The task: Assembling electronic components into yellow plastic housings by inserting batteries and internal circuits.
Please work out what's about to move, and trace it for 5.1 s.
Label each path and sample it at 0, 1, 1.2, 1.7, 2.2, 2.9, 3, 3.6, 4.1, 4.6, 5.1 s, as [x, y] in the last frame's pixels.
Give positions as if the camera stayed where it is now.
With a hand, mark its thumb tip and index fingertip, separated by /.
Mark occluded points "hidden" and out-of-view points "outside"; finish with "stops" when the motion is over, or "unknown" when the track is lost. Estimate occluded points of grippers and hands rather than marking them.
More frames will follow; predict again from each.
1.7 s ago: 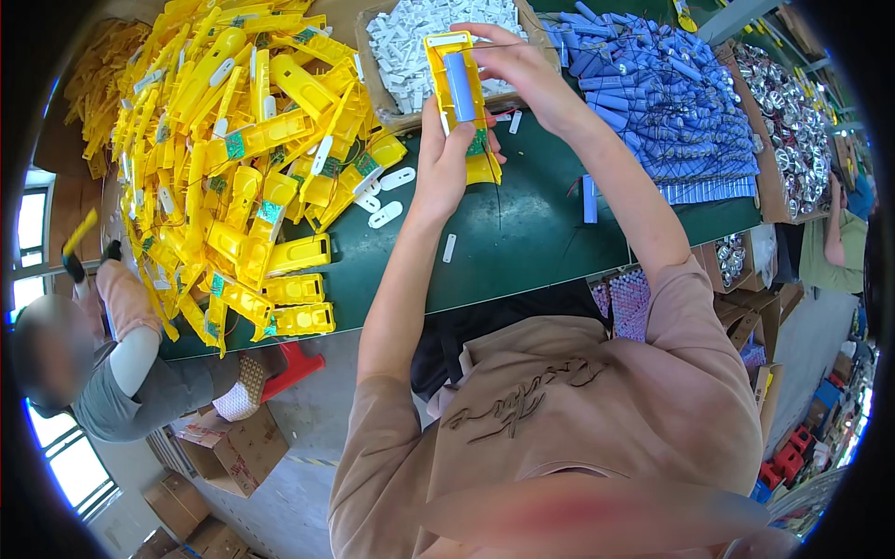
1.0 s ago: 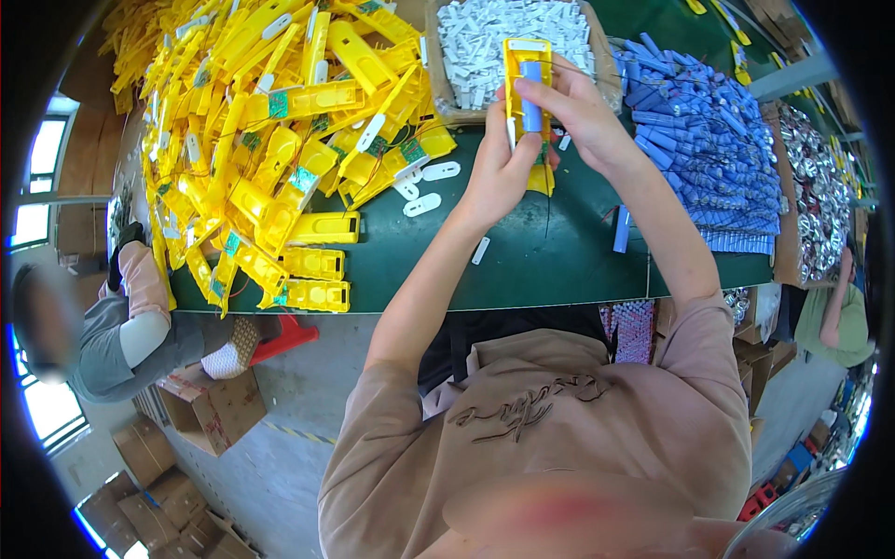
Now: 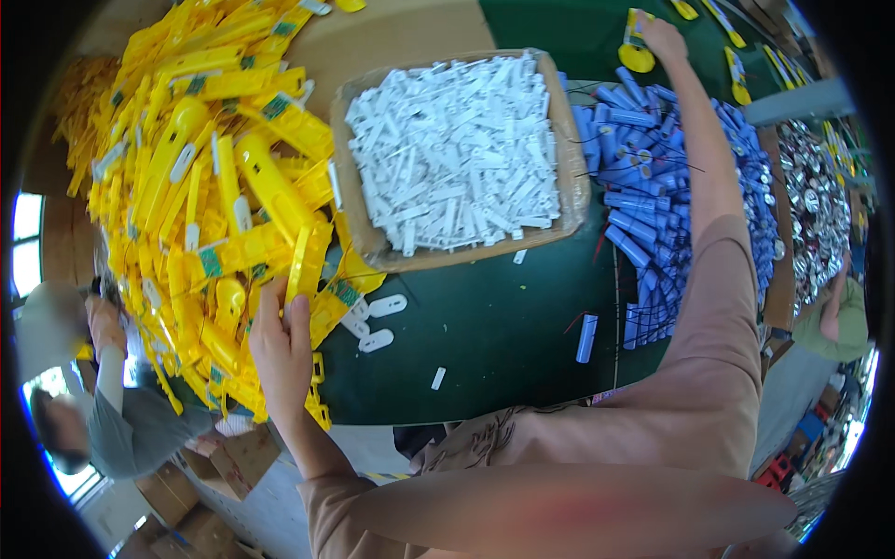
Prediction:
yellow plastic housing: [638, 42] [688, 133] [688, 133] [688, 133] [688, 133] hidden hidden hidden hidden hidden hidden
yellow plastic housing: [308, 263] [286, 381] [246, 376] [412, 247] [457, 256] [451, 276] [454, 276] [441, 242] [417, 247] [402, 249] [386, 251]
left hand: [299, 297]/[287, 280] [247, 412]/[275, 353] [231, 404]/[246, 354] [383, 280]/[425, 257] [443, 289]/[463, 269] [410, 296]/[449, 270] [413, 300]/[449, 262] [427, 288]/[427, 237] [403, 285]/[406, 237] [387, 282]/[388, 237] [405, 283]/[386, 244]
right hand: [651, 21]/[660, 27] [412, 424]/[389, 400] [442, 437]/[410, 393] [471, 260]/[460, 285] [536, 214]/[530, 212] [492, 266]/[466, 230] [509, 261]/[477, 225] [462, 267]/[465, 254] [447, 285]/[457, 282] [435, 301]/[441, 304] [428, 311]/[424, 304]

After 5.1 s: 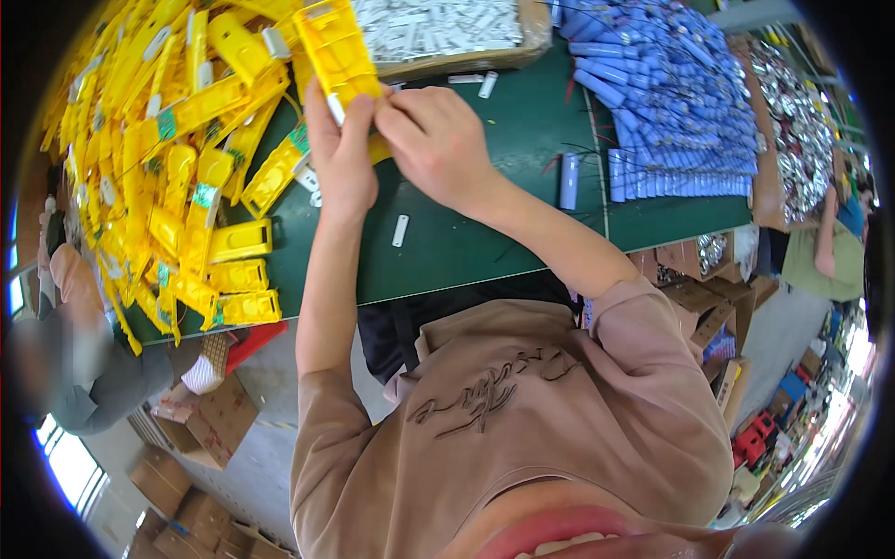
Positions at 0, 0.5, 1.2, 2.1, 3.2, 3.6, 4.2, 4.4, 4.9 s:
yellow plastic housing: [344, 70] [365, 106] [371, 99] [405, 98] [350, 88] [356, 76] [378, 72] [385, 76] [405, 96]
blue cylindrical battery: [569, 182] [569, 182] [520, 126] [421, 73] [357, 57] [378, 61] [403, 72] [408, 73] [421, 75]
small white plastic clip: hidden hidden hidden hidden hidden [435, 3] [450, 7] [407, 6] [414, 10]
left hand: [362, 97]/[345, 66] [354, 90]/[359, 65] [384, 91]/[377, 61] [430, 113]/[418, 70] [381, 93]/[380, 67] [398, 102]/[383, 64] [410, 113]/[388, 69] [414, 111]/[396, 69] [423, 122]/[426, 80]
right hand: [387, 132]/[381, 116] [553, 138]/[524, 113] [512, 128]/[527, 115] [424, 45]/[436, 34] outside [452, 10]/outside [457, 8]/outside [427, 9]/outside [424, 13]/[417, 0]

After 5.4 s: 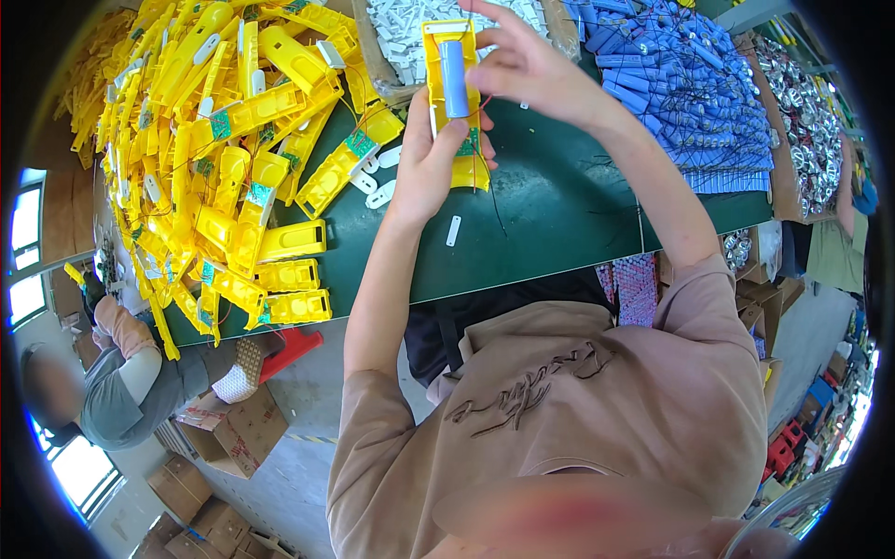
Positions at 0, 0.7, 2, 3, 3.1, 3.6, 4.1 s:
yellow plastic housing: [454, 103] [443, 97] outside outside stops
small white plastic clip: [446, 27] [426, 26] hidden hidden hidden hidden hidden
yellow plastic housing: [292, 59] [292, 59] [292, 59] [288, 67] [293, 81] [236, 71] [335, 35]
left hand: [462, 121]/[462, 88] [461, 115]/[447, 83] [302, 102]/[320, 57] [120, 121]/outside [192, 155]/[297, 10] [252, 130]/[241, 53] [328, 54]/[356, 28]
right hand: [470, 75]/[457, 16] [449, 98]/[448, 37] outside [406, 128]/[373, 112] [413, 124]/[382, 122] [494, 140]/[459, 120] [570, 39]/[575, 25]

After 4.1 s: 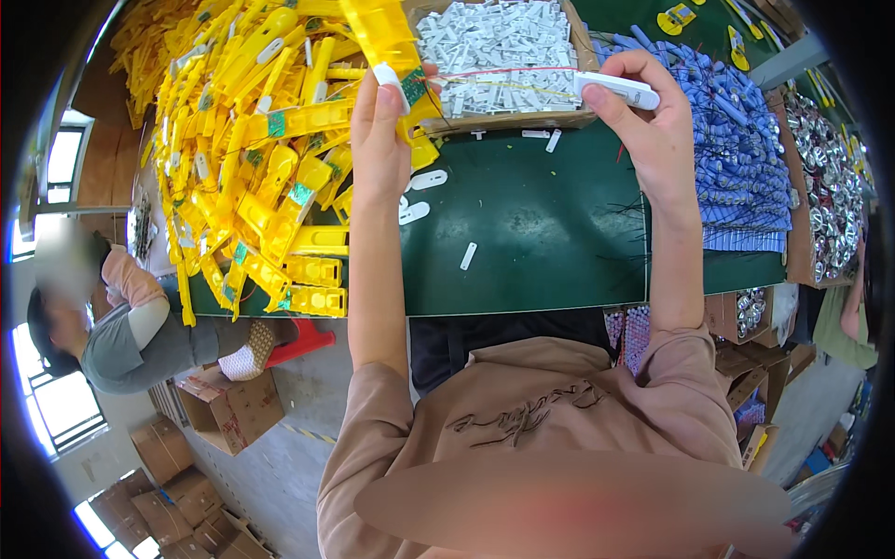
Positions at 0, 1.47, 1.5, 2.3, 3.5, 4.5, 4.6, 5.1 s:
yellow plastic housing: [389, 56] [526, 112] [527, 113] [526, 137] [495, 117] [463, 104] stops
left hand: [377, 83]/[405, 61] [531, 154]/[517, 117] [533, 156]/[520, 119] [498, 149]/[541, 152] [508, 140]/[505, 104] [473, 124]/[463, 92] [488, 129]/[471, 93] [479, 126]/[469, 95]
right hand: [584, 94]/[592, 81] [596, 80]/[586, 66] [602, 77]/[591, 63] [580, 97]/[583, 77] [551, 115]/[546, 101] [512, 149]/[520, 145] [516, 141]/[524, 135] [500, 150]/[503, 147]

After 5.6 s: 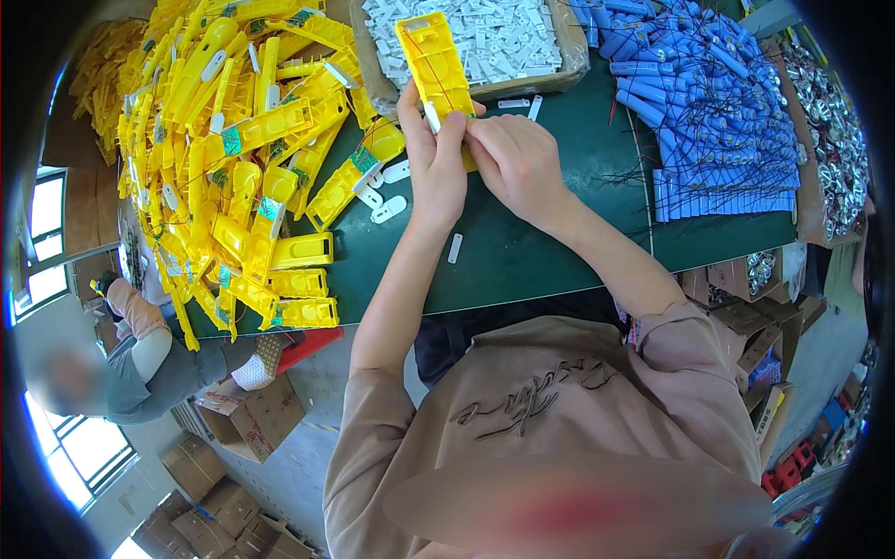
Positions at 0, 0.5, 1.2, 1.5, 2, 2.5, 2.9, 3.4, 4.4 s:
yellow plastic housing: [439, 84] [437, 84] [457, 81] [460, 83] [459, 88] [471, 94] [477, 99] [473, 97] [383, 96]
blue cylindrical battery: hidden hidden [565, 122] [553, 137] [545, 72] [492, 85] [490, 87] [485, 78] [368, 74]
left hand: [453, 115]/[427, 77] [449, 109]/[423, 71] [468, 106]/[442, 64] [467, 104]/[443, 62] [468, 114]/[442, 69] [485, 125]/[451, 76] [496, 128]/[461, 79] [489, 121]/[462, 77] [381, 103]/[376, 84]
right hand: [469, 140]/[477, 140] [513, 123]/[512, 105] [584, 125]/[571, 107] [567, 134]/[555, 125] [529, 59]/[514, 35] [492, 71]/[494, 49] [491, 70]/[494, 44] [491, 78]/[495, 45] [498, 28]/[499, 22]

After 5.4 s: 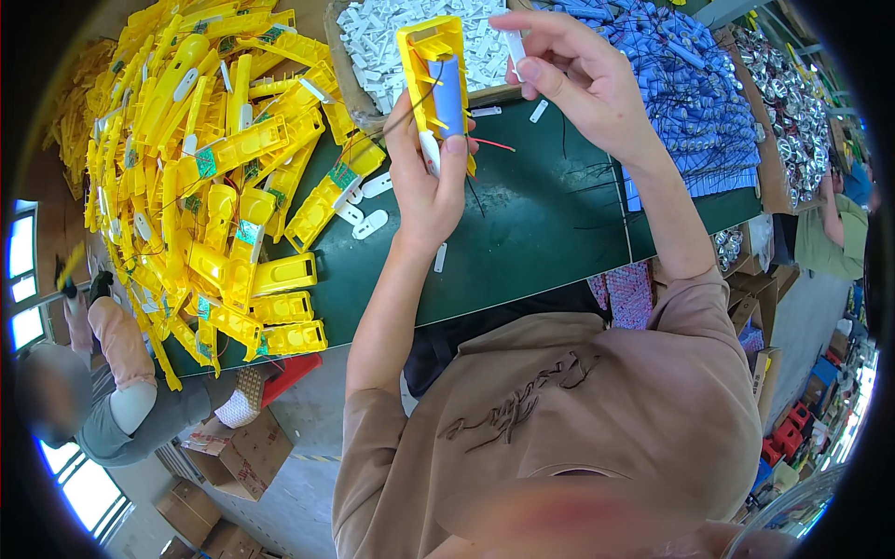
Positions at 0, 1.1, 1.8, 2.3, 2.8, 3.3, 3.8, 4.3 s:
yellow plastic housing: [439, 95] [470, 110] [474, 110] [552, 10] outside outside stops
blue cylindrical battery: [447, 95] [476, 100] [477, 96] outside hidden hidden hidden hidden
small white plastic clip: [516, 53] [471, 39] [473, 34] outside hidden hidden hidden hidden
yellow plastic housing: [232, 151] [232, 151] [232, 151] [232, 151] [238, 143] [128, 60] [380, 25] [295, 82]
left hand: [450, 136]/[413, 89] [474, 139]/[450, 94] [471, 132]/[455, 93] [375, 121]/[350, 68] [235, 174]/[228, 130] [128, 65]/[92, 65] [224, 9]/outside [261, 76]/[307, 36]
right hand: [519, 74]/[508, 57] [493, 43]/[503, 32] [487, 42]/[467, 27] outside outside outside [469, 55]/[404, 89] [526, 145]/[484, 94]

